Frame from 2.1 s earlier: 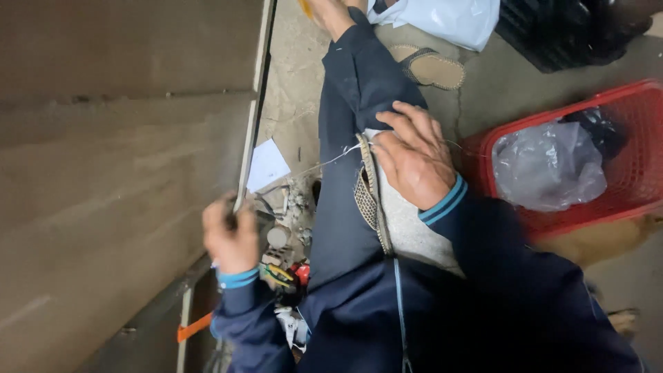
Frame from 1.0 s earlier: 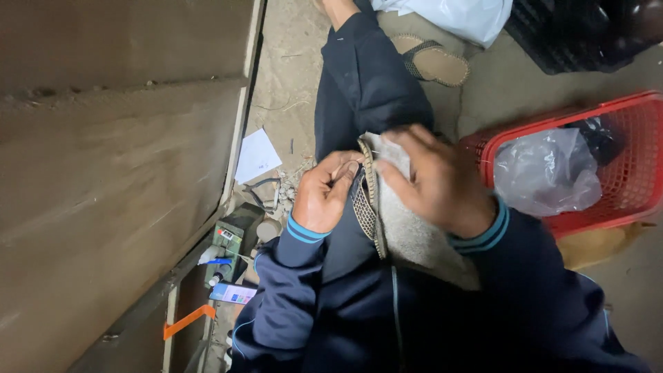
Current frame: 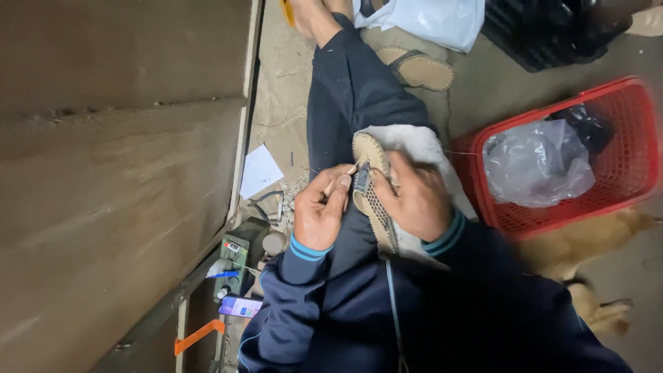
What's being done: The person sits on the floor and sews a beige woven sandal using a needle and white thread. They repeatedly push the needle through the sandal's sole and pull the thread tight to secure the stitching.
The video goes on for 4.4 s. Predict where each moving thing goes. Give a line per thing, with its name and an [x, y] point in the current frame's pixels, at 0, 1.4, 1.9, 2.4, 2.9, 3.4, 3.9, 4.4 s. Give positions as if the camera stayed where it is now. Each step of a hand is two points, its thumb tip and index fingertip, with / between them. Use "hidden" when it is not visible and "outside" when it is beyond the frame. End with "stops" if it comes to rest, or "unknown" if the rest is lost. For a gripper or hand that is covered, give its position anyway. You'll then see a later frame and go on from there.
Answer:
beige woven sandal: [375, 195] [412, 185] [377, 195] [360, 194] [361, 196] [361, 219] stops
sewing needle awl: [347, 173] [396, 143] [348, 166] [341, 165] [346, 164] [326, 171] hidden hidden
white thread: [456, 153] [329, 157] [463, 143] [458, 147] [455, 146] [382, 149] [355, 163] [351, 162]
left hand: [345, 178]/[353, 167] [386, 164]/[398, 146] [340, 176]/[356, 159] [326, 175]/[345, 162] [339, 167]/[358, 158] [318, 176]/[331, 166] [328, 164]/[334, 163] [333, 164]/[336, 163]
right hand: [374, 174]/[383, 162] [412, 157]/[411, 140] [367, 171]/[372, 159] [363, 179]/[363, 160] [371, 176]/[371, 156] [427, 129]/[441, 123] [364, 175]/[358, 173] [357, 168]/[351, 154]

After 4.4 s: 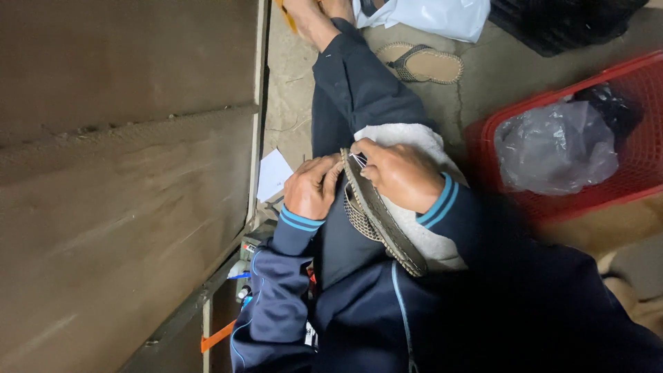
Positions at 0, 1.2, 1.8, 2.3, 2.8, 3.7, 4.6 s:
beige woven sandal: [375, 213] [374, 207] [373, 212] [386, 209] [395, 208] stops
sewing needle awl: hidden [304, 167] [317, 185] [328, 194] [348, 178] [352, 171] [334, 174]
white thread: [358, 160] [335, 168] [346, 168] [349, 171] [364, 167] [370, 152] [361, 152]
left hand: [340, 162]/[344, 161] [296, 160]/[320, 184] [340, 179]/[343, 183] [349, 183]/[342, 190] [353, 175]/[361, 167] [359, 162]/[363, 153] [349, 168]/[353, 167]
right hand: [365, 166]/[359, 152] [390, 173]/[378, 179] [352, 187]/[359, 147] [370, 172]/[380, 163] [387, 171]/[395, 158] [388, 169]/[400, 165] [387, 167]/[394, 152]

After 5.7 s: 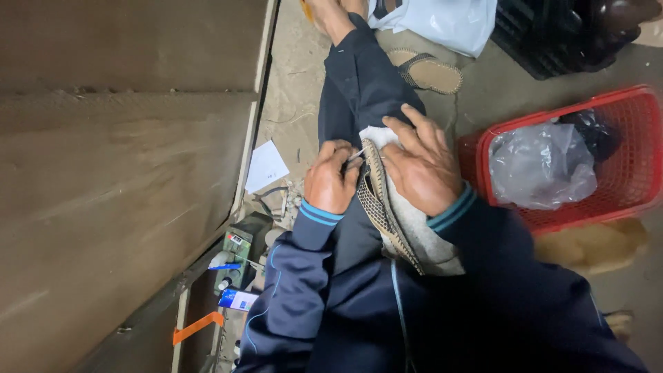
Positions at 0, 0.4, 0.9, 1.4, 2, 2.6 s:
beige woven sandal: [385, 207] [387, 209] [392, 210] [396, 206] [418, 196] [420, 192]
sewing needle awl: [348, 162] [352, 164] [357, 166] [362, 169] [393, 169] [407, 150]
white thread: [357, 154] [392, 154] [410, 165] [408, 192] [445, 168] [445, 167]
left hand: [358, 162]/[354, 156] [364, 159]/[371, 156] [374, 167]/[376, 162] [370, 163]/[378, 155] [380, 184]/[386, 164] [395, 170]/[401, 153]
right hand: [385, 157]/[388, 152] [418, 129]/[418, 161] [441, 166]/[438, 187] [383, 192]/[407, 182] [416, 171]/[425, 155] [416, 172]/[425, 153]

